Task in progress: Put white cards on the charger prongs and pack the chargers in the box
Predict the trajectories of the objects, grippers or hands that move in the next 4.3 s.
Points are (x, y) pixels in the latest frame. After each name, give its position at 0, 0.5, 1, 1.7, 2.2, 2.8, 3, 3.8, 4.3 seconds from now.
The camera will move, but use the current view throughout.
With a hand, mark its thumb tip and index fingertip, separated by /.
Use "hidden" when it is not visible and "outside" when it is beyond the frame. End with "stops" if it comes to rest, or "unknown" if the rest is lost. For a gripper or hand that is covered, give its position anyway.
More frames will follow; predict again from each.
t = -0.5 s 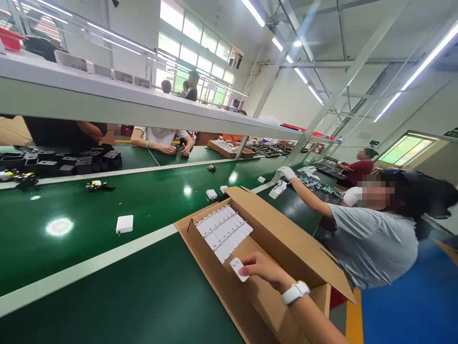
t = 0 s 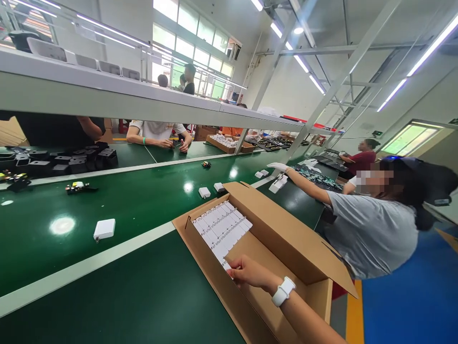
white charger: (104, 229) (104, 229) (14, 239) outside outside outside outside hidden hidden
right hand: (222, 274)/(239, 280) (193, 241)/(193, 235) (58, 242)/(52, 227) outside outside outside outside outside outside

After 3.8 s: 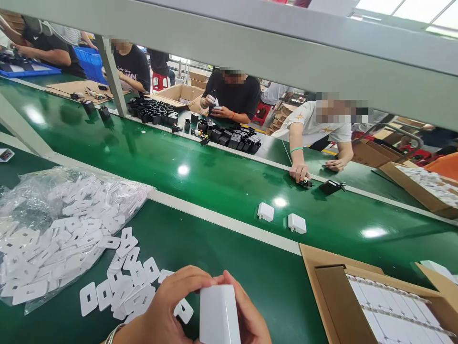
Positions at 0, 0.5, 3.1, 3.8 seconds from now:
white charger: (218, 315) (210, 337) hidden hidden
white charger: (297, 224) (297, 224) (297, 224) (210, 217)
left hand: (209, 329)/(216, 286) outside/(219, 310) (175, 271)/(177, 267) (179, 248)/(176, 248)
right hand: outside/(224, 282) outside/(220, 310) (293, 241)/(282, 223) (207, 227)/(211, 208)

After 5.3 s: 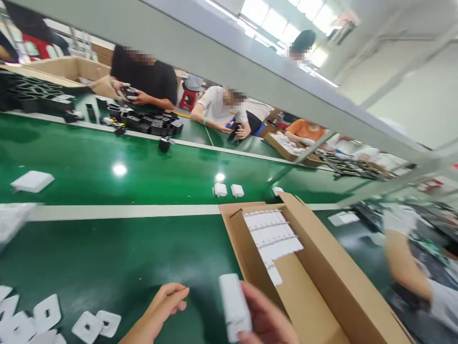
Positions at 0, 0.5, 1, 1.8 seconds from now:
white charger: (238, 190) (238, 190) (238, 190) (199, 179)

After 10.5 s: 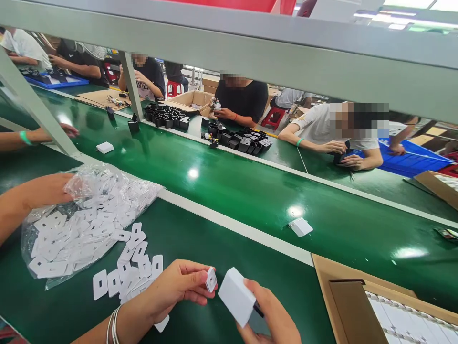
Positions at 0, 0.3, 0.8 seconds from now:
white charger: (237, 296) (221, 297) (219, 291)
left hand: (213, 274)/(217, 273) (214, 272)/(219, 286) (220, 321)/(221, 283)
right hand: (239, 308)/(235, 285) (229, 306)/(219, 284) (227, 308)/(223, 283)

